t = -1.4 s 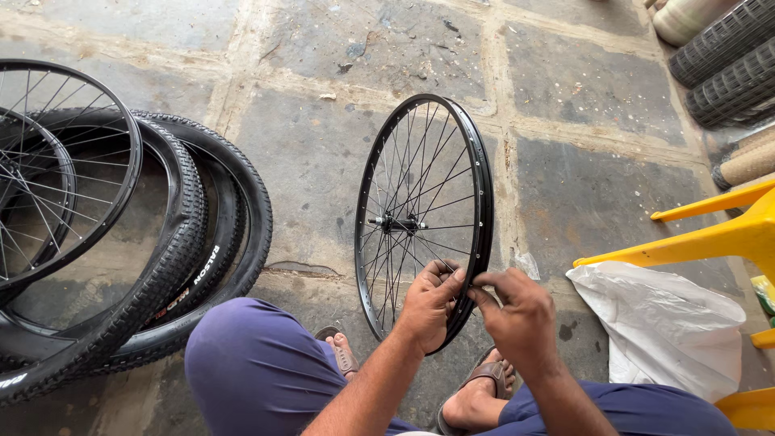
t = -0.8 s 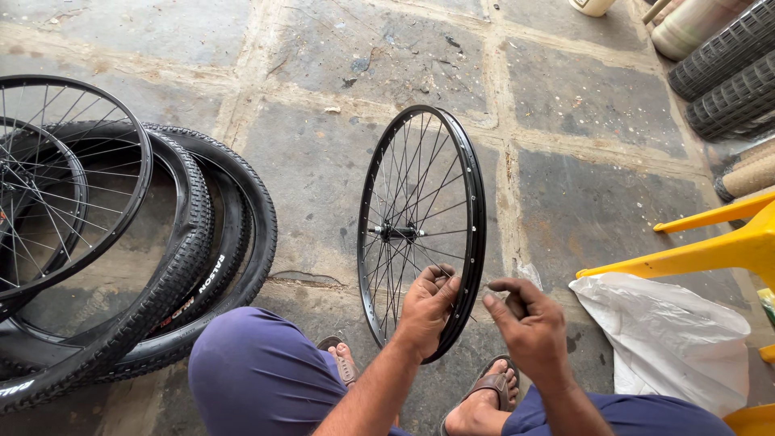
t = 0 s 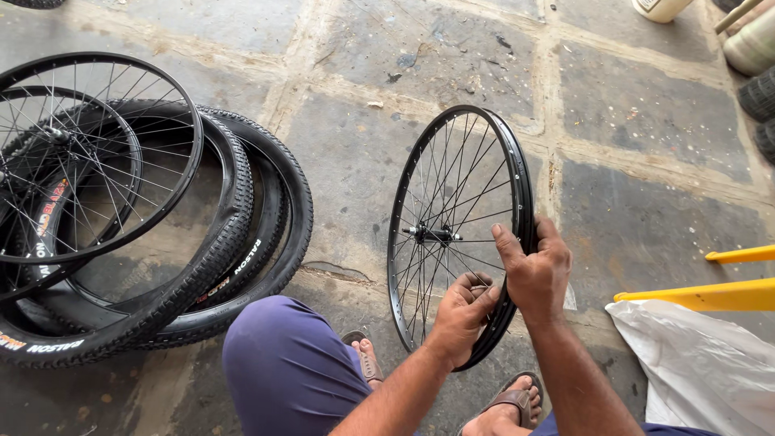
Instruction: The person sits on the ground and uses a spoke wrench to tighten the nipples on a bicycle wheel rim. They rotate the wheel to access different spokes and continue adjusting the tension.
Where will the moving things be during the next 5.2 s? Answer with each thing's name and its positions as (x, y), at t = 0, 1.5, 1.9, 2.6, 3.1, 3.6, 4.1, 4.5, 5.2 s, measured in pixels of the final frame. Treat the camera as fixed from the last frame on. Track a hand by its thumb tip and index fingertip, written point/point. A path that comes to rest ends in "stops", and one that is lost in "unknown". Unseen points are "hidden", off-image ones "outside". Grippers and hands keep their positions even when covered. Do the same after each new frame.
left hand: (496, 289)/(491, 277) (438, 264)/(425, 259) (440, 264)/(435, 268) (456, 269)/(437, 301) (484, 285)/(487, 280) (489, 287)/(486, 284) (486, 283)/(483, 280) (487, 284)/(485, 280) (482, 287)/(479, 274)
right hand: (499, 229)/(516, 231) (496, 217)/(514, 217) (501, 220)/(517, 228) (496, 216)/(512, 218) (521, 179)/(529, 206) (527, 336)/(519, 327) (527, 328)/(520, 318) (508, 312)/(509, 300) (504, 307)/(507, 296)

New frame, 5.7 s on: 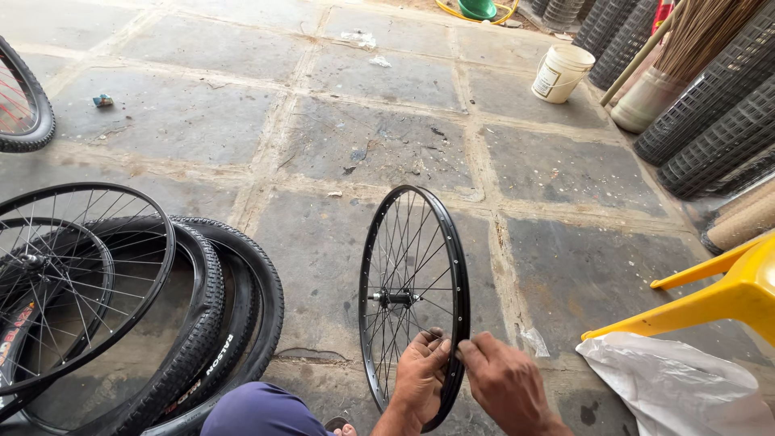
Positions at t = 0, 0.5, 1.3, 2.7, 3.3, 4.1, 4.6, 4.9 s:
left hand: (443, 339)/(441, 330) (439, 335)/(437, 329) (441, 338)/(437, 329) (453, 349)/(462, 332) (453, 349)/(464, 336) (456, 335)/(457, 329) (428, 334)/(414, 327) (434, 340)/(432, 337)
right hand: (458, 356)/(460, 340) (476, 380)/(470, 378) (467, 380)/(469, 396) (421, 290)/(436, 287) (423, 291)/(438, 289) (431, 282)/(442, 282) (443, 253)/(455, 256) (438, 255)/(450, 258)

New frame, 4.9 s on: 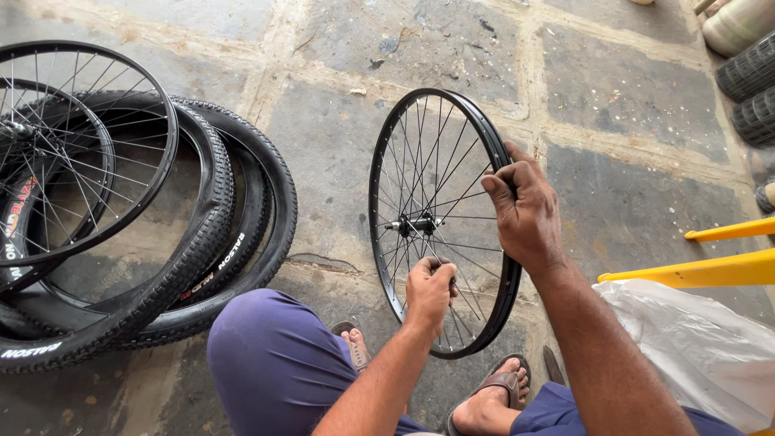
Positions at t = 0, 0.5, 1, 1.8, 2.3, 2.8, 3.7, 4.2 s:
black spoked bicycle wheel without tire: (443, 224) (445, 222) (446, 228) (447, 229) (448, 228) (442, 220) (440, 191) (419, 204)
left hand: (455, 267)/(452, 263) (489, 280)/(490, 274) (485, 281)/(484, 274) (485, 278)/(485, 270) (481, 278)/(480, 267) (466, 276)/(465, 268) (458, 271)/(457, 261) (404, 264)/(418, 257)
right hand: (482, 179)/(494, 184) (534, 196)/(535, 204) (514, 312)/(514, 298) (503, 302)/(507, 288) (500, 299)/(505, 286) (467, 326)/(476, 304) (418, 356)/(416, 342) outside

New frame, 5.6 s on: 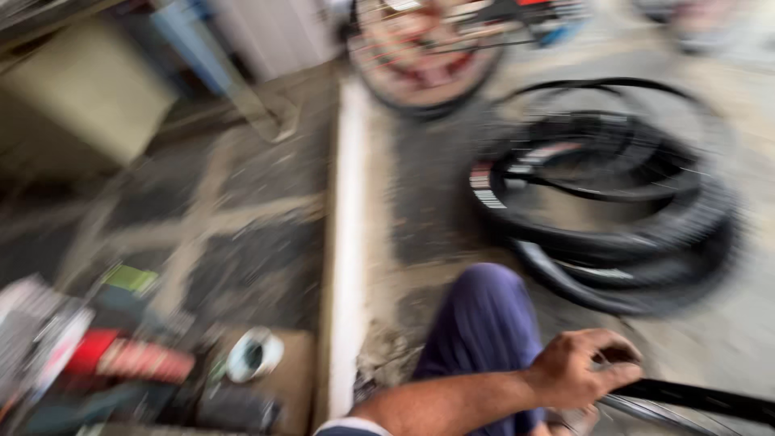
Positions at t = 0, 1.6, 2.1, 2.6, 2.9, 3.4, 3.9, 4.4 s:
black spoked bicycle wheel without tire: (690, 409) hidden hidden outside outside outside outside outside
round metal spoke wrench: hidden hidden hidden hidden (721, 316) outside outside outside
left hand: (634, 373)/(627, 361) (185, 274)/(179, 288) unknown

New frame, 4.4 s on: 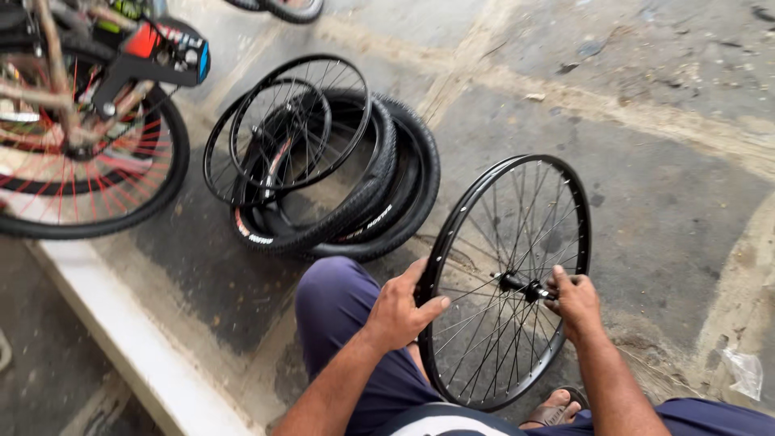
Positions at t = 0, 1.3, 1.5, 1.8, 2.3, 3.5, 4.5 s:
black spoked bicycle wheel without tire: (506, 283) (543, 243) (566, 265) (488, 276) (493, 285) (563, 273) (549, 253)
round metal spoke wrench: (553, 286) (636, 273) (689, 288) outside hidden (588, 283) (575, 283)
left hand: (445, 299)/(434, 260) (492, 268)/(505, 224) (488, 238)/(503, 202) (461, 252)/(440, 207) (463, 291)/(468, 243) (602, 210)/(589, 201) (456, 283)/(441, 248)
right hand: (553, 254)/(554, 266) (672, 246)/(660, 250) outside outside (565, 256)/(557, 266) (599, 252)/(587, 259) (582, 252)/(570, 262)

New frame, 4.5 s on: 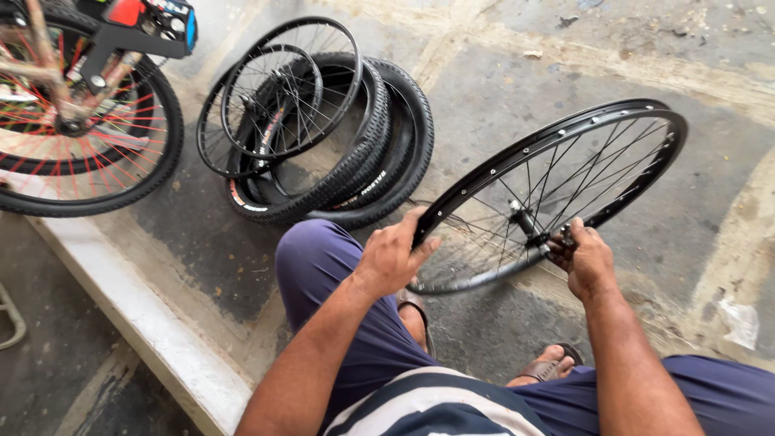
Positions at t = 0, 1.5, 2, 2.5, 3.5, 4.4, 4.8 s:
black spoked bicycle wheel without tire: (539, 203) (493, 244) (473, 250) (471, 238) (472, 243) stops
round metal spoke wrench: (567, 235) (539, 215) (480, 238) (418, 280) (418, 283) (404, 292) (407, 301)
left hand: (443, 234)/(429, 202) (418, 283)/(398, 247) (414, 212)/(401, 188) stops
right hand: (574, 203)/(562, 215) (546, 194)/(534, 206) (472, 230)/(474, 238) (419, 297)/(417, 280) (423, 299)/(418, 282) (406, 312)/(402, 286) (411, 320)/(401, 288)

